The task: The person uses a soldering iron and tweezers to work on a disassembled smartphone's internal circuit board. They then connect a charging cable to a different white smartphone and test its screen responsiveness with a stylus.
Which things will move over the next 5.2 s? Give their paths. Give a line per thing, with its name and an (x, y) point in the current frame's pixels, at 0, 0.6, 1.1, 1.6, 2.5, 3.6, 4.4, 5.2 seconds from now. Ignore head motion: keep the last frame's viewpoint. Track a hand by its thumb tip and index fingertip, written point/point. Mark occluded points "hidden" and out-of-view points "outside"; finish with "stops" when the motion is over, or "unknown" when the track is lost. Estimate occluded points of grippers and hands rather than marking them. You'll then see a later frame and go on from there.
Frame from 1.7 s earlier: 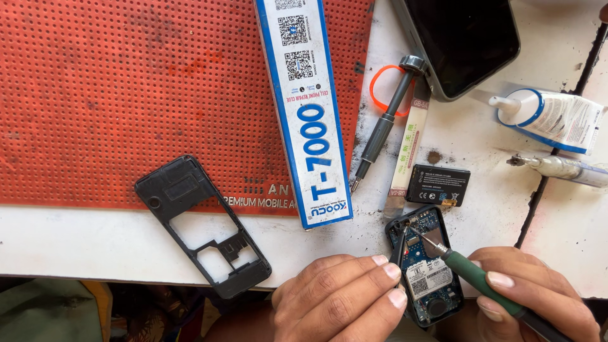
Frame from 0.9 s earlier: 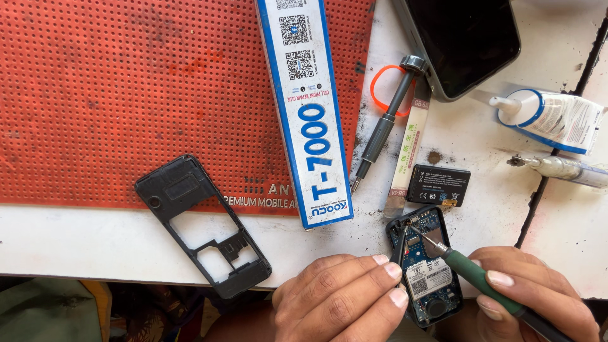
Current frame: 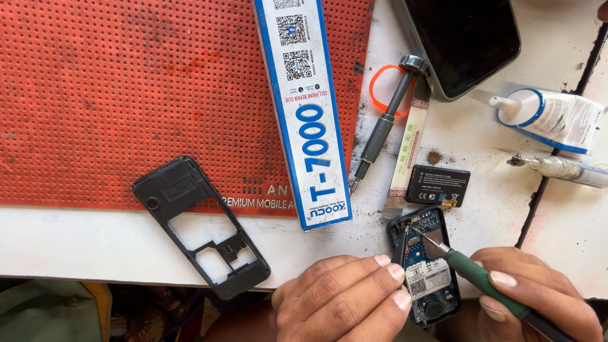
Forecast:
green-handled soldering iron: (485, 283) (488, 276) (490, 274) (495, 274) (488, 271) (496, 266) (491, 259) (487, 250)
black tweezers: (400, 253) (406, 248) (409, 245) (407, 243) (404, 239) (408, 232) hidden (396, 208)
left hand: (405, 294)/(408, 295) (413, 288)/(413, 292) (417, 284)/(417, 287) unknown
right hand: (484, 284)/(508, 267) (485, 279)/(513, 263) (489, 277)/(512, 257) (495, 278)/(515, 257) (487, 271)/(514, 254) (494, 269)/(519, 251) (489, 260)/(514, 241) (485, 252)/(511, 233)

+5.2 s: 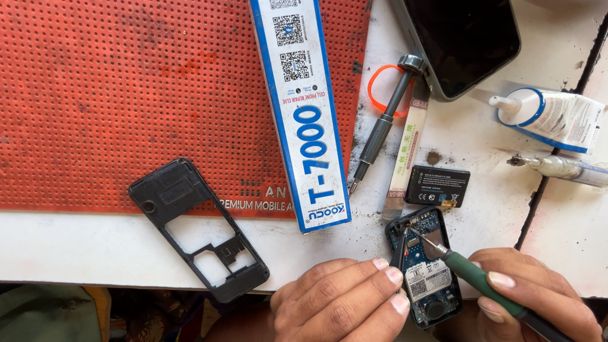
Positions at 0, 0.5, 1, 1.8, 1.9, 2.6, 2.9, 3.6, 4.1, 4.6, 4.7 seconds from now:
green-handled soldering iron: (484, 284) (480, 281) (477, 279) (473, 292) (473, 292) (475, 293) (473, 293) (477, 296) (508, 305) (545, 323) (547, 325)
black tweezers: (398, 256) (394, 252) (400, 259) (408, 267) (408, 267) (408, 268) (408, 269) (407, 271) (430, 283) (467, 307) (469, 309)
right hand: (482, 285)/(505, 269) (478, 282)/(503, 267) (474, 282)/(498, 265) (461, 292)/(494, 281) (459, 291)/(493, 281) (463, 293)/(494, 282) (462, 293)/(495, 282) (468, 295)/(498, 286) (494, 303)/(537, 293) (529, 321)/(578, 311) (531, 322)/(581, 311)

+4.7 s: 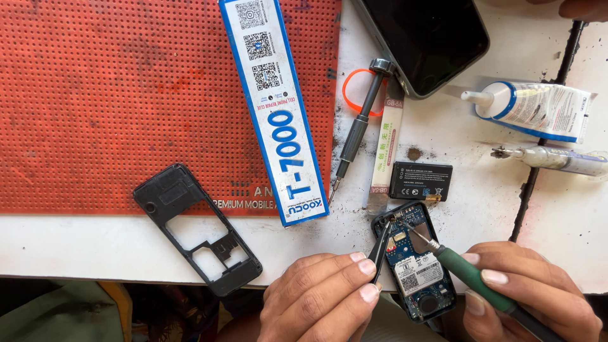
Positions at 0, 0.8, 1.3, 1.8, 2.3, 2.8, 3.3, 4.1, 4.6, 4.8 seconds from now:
green-handled soldering iron: (476, 281) (512, 295) (512, 296) (557, 315) (538, 320) (575, 300) (576, 293) (566, 282) (558, 275) (557, 272)
black tweezers: (376, 258) (380, 279) (376, 273) (398, 271) (388, 325) (375, 333) (391, 317) (386, 305) (385, 296) (386, 292)
opened phone with blue circuit board: (414, 261) (414, 261) (414, 261) (414, 261) (413, 260) (428, 244) (427, 242) (424, 240) stops
left hand: (376, 283)/(369, 289) (383, 286)/(375, 283) (389, 259)/(377, 245) (409, 263)/(400, 245) (398, 313)/(388, 305) (387, 331)/(364, 328) (400, 318)/(379, 313) (397, 304)/(377, 300) (395, 293)/(375, 290) (396, 290)/(376, 286)
right hand: (463, 281)/(505, 264) (510, 302)/(539, 291) (506, 297)/(532, 284) (514, 309)/(539, 292) (451, 339)/(511, 330) (498, 312)/(545, 298) (505, 305)/(545, 293) (494, 293)/(532, 282) (488, 285)/(525, 275) (488, 284)/(523, 272)

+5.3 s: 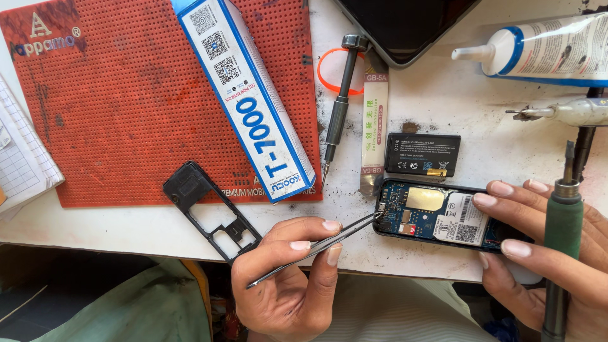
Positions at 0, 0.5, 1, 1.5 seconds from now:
green-handled soldering iron: (562, 233) (552, 231) (525, 307) hidden
black tweezers: (315, 249) (317, 248) (315, 260) (298, 276)
opened phone with blue circuit board: (449, 216) (447, 216) (442, 225) (428, 231)
left hand: (333, 248)/(294, 242) (335, 247)/(296, 240) (332, 260)/(292, 252) (314, 274)/(279, 274)
right hand: (480, 254)/(509, 235) (473, 255)/(508, 236) (468, 262)/(495, 246) (438, 253)/(453, 225)

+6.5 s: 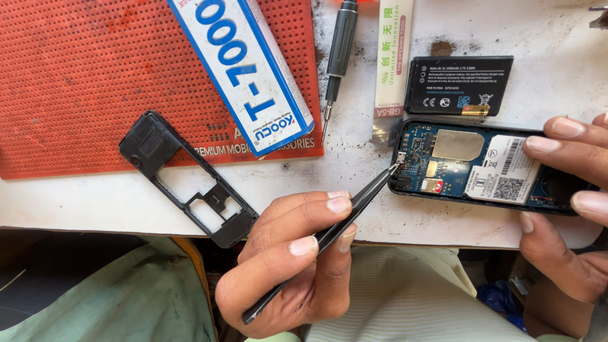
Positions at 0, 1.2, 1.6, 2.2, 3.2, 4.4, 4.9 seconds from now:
green-handled soldering iron: hidden hidden hidden hidden (397, 301) (396, 243) (403, 241)
black tweezers: (324, 239) (329, 238) (326, 227) (363, 266) (329, 313) (339, 257) (347, 255)
left hand: (350, 233)/(290, 236) (352, 235)/(295, 237) (349, 221)/(290, 223) (368, 285)/(304, 305) (226, 234)/(222, 200) (230, 212)/(231, 167) (227, 212)/(230, 167)

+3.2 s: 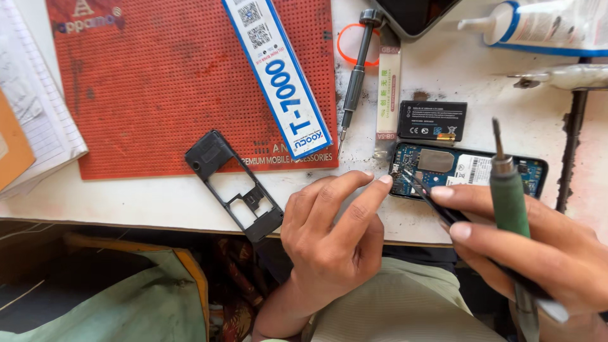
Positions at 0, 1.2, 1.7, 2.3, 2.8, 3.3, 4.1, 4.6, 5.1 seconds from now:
green-handled soldering iron: (511, 211) (484, 208) (485, 211) (488, 212) (536, 214) (520, 300) (378, 90) outside hidden
black tweezers: (467, 228) (443, 222) (443, 225) (443, 225) (464, 226) (438, 319) (316, 174) outside outside
left hand: (363, 208)/(383, 178) (356, 198)/(376, 163) (355, 198)/(376, 163) (355, 198)/(374, 163) (358, 199)/(367, 170) (380, 299)/(380, 291) (250, 192)/(234, 149) outside outside
right hand: (438, 228)/(446, 201) (432, 235)/(442, 210) (439, 242)/(438, 214) (435, 240)/(442, 212) (454, 242)/(475, 215) (479, 329)/(486, 324) (316, 215)/(343, 135) (295, 4)/outside unknown

